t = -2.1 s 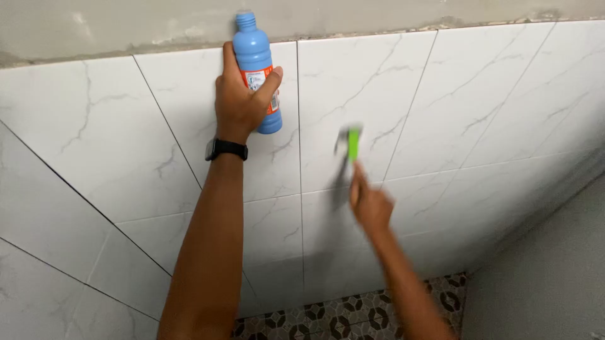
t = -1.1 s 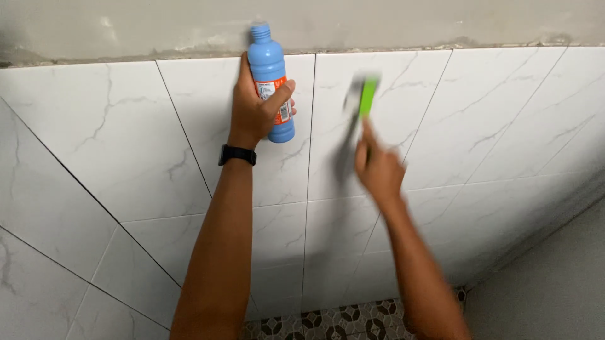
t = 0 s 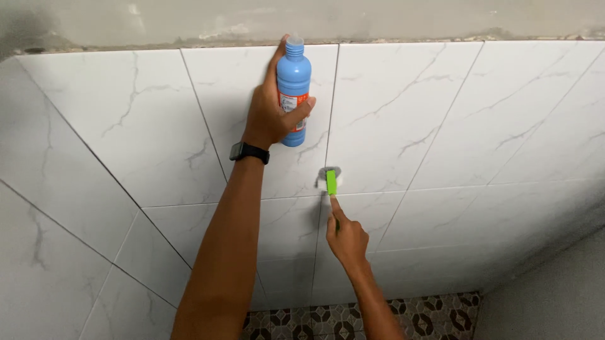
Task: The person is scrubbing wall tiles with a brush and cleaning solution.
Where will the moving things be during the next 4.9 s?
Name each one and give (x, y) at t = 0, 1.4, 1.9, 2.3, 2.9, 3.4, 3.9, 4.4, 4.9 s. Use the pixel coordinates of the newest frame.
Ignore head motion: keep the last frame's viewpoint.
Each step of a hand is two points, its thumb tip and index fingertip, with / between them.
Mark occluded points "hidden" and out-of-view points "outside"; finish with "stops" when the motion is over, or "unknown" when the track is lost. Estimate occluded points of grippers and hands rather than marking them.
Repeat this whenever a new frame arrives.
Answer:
blue cleaner bottle: (294, 93) (290, 101) (269, 108) (270, 109) (269, 111) (259, 112) (258, 113) (265, 117) (268, 115)
green scrub brush: (332, 194) (478, 103) (469, 123) (327, 114) (356, 84) (493, 79) (483, 88) (343, 96) (343, 123)
left hand: (310, 100)/(282, 41) (308, 100)/(288, 75) (290, 110)/(275, 97) (291, 111)/(276, 98) (289, 113)/(275, 102) (277, 113)/(265, 103) (275, 115)/(269, 103) (285, 118)/(274, 106) (287, 116)/(274, 106)
right hand: (333, 211)/(337, 189) (471, 122)/(479, 108) (464, 143)/(470, 127) (336, 138)/(335, 115) (365, 119)/(365, 89) (482, 105)/(487, 85) (471, 112)/(485, 91) (352, 129)/(350, 102) (349, 152)/(347, 147)

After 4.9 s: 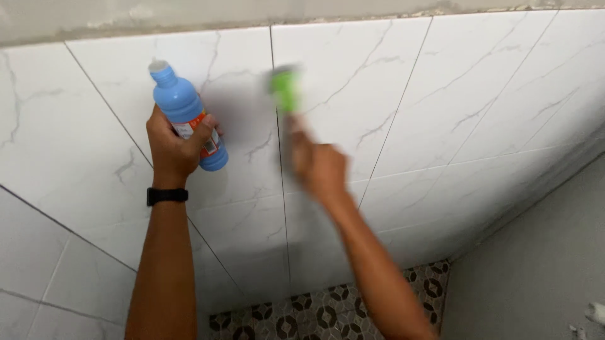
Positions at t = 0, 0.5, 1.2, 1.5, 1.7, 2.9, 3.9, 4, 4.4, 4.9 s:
blue cleaner bottle: (188, 117) (179, 117) (170, 115) (178, 115) (171, 119) (173, 118) (231, 101) (284, 102) (295, 106) (227, 125)
green scrub brush: (289, 111) (433, 89) (412, 98) (254, 138) (392, 113) (281, 154) (408, 148) (397, 150) (383, 145) (398, 121)
left hand: (212, 116)/(195, 105) (203, 117)/(189, 100) (194, 112)/(180, 98) (197, 113)/(184, 101) (198, 117)/(184, 104) (199, 118)/(186, 102) (240, 125)/(215, 97) (269, 108)/(259, 99) (292, 115)/(282, 103) (251, 132)/(227, 118)
right hand: (300, 143)/(299, 137) (424, 110)/(435, 91) (405, 116)/(413, 100) (274, 158)/(268, 144) (388, 130)/(393, 116) (292, 172)/(285, 162) (404, 157)/(411, 145) (397, 162)/(401, 151) (375, 163)/(383, 146) (392, 139)/(402, 123)

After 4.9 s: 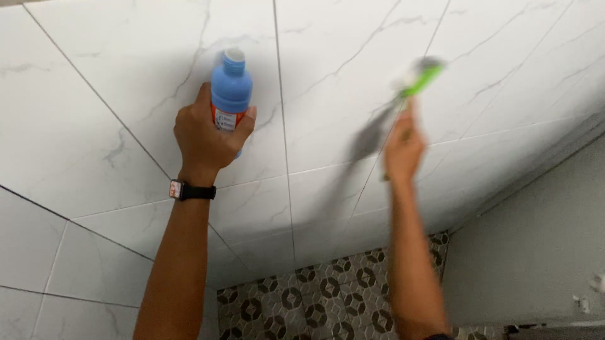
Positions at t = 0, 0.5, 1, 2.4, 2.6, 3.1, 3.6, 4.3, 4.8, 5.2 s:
blue cleaner bottle: (230, 103) (220, 103) (216, 104) (211, 105) (211, 102) (209, 103) (199, 104) (195, 104) (190, 100) (193, 104)
green scrub brush: (408, 95) (290, 122) (325, 121) (309, 147) (316, 94) (340, 109) (333, 181) (349, 157) (338, 209) (392, 65)
left hand: (256, 110)/(230, 95) (244, 105)/(232, 100) (239, 106)/(230, 102) (235, 111)/(227, 105) (233, 108)/(226, 103) (228, 106)/(228, 103) (217, 108)/(218, 102) (212, 105)/(214, 102) (207, 100)/(210, 98) (212, 103)/(214, 99)
right hand: (402, 115)/(412, 97) (303, 147)/(299, 133) (334, 148)/(329, 123) (314, 170)/(309, 186) (322, 124)/(316, 147) (348, 131)/(340, 156) (336, 200)/(330, 214) (351, 179)/(344, 192) (341, 221)/(336, 236) (394, 106)/(394, 83)

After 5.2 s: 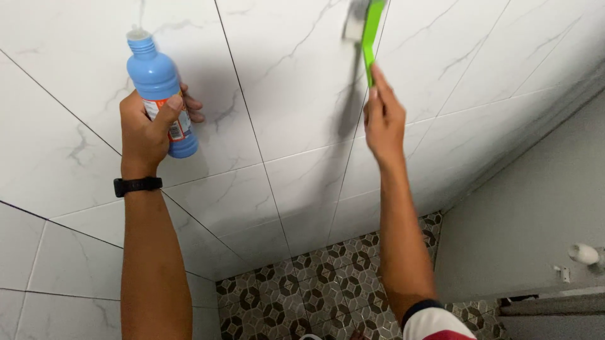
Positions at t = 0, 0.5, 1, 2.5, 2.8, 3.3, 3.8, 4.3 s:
blue cleaner bottle: (162, 96) (165, 95) (160, 95) (209, 138) (213, 139) (216, 139) (224, 135) (226, 144)
green scrub brush: (368, 49) (368, 107) (347, 193) (331, 135) (309, 148) (267, 76) (307, 158) (251, 199)
left hand: (180, 94)/(185, 91) (183, 93)/(188, 90) (177, 94)/(183, 90) (221, 141)/(225, 131) (228, 142)/(230, 132) (230, 145)/(223, 132) (235, 141)/(232, 127) (242, 152)/(234, 139)
right hand: (373, 91)/(371, 68) (374, 132)/(371, 116) (352, 207)/(349, 194) (336, 157)/(335, 140) (317, 171)/(312, 155) (275, 115)/(272, 87) (306, 183)/(312, 169) (250, 209)/(256, 193)

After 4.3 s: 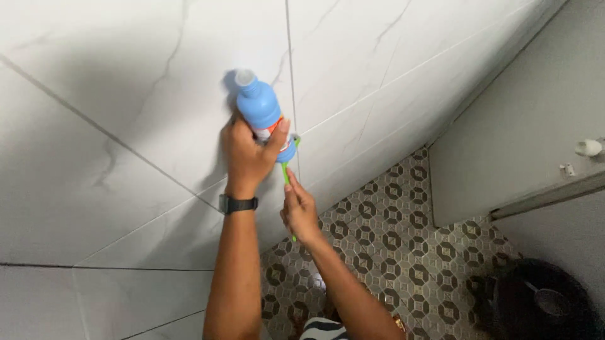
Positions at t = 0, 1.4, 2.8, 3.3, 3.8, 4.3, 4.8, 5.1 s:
blue cleaner bottle: (266, 118) (258, 118) (252, 121) (251, 119) (251, 120) (240, 131) (236, 126) (237, 133)
green scrub brush: (285, 174) (332, 122) (353, 112) (285, 170) (398, 76) (395, 69) (309, 168) (309, 88)
left hand: (287, 122)/(270, 111) (281, 118)/(266, 104) (275, 126)/(254, 113) (274, 124)/(254, 110) (275, 125)/(254, 112) (261, 132)/(244, 127) (256, 128)/(240, 120) (258, 135)/(241, 127)
right hand: (289, 183)/(287, 166) (337, 146)/(338, 128) (357, 133)/(354, 116) (299, 188)/(286, 174) (399, 98)/(401, 82) (393, 95)/(396, 74) (319, 183)/(313, 175) (316, 121)/(311, 95)

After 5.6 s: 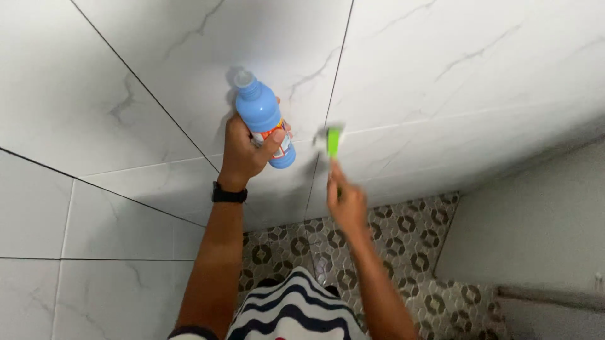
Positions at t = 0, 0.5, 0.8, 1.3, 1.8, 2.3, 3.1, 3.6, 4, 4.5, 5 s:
blue cleaner bottle: (265, 121) (283, 152) (284, 168) (291, 180) (291, 187) (309, 200) (292, 197) (285, 195) (274, 196) (274, 200) (278, 199)
green scrub brush: (333, 156) (327, 177) (359, 107) (336, 176) (328, 172) (377, 84) (332, 150) (325, 70) (326, 170) (324, 167) (342, 92)
left hand: (283, 131)/(278, 105) (300, 163)/(288, 142) (302, 177)/(291, 159) (306, 188)/(299, 168) (306, 194)/(298, 178) (326, 206)/(313, 193) (304, 197)/(300, 179) (297, 198)/(293, 178) (281, 196)/(281, 178) (283, 200)/(283, 182) (287, 197)/(286, 178)
right hand: (333, 179)/(335, 161) (328, 199)/(330, 179) (361, 134)/(378, 106) (338, 196)/(331, 202) (331, 192)/(325, 207) (375, 119)/(357, 138) (339, 175)/(332, 191) (332, 111)/(321, 140) (328, 187)/(322, 206) (327, 188)/(322, 206) (346, 126)/(335, 151)

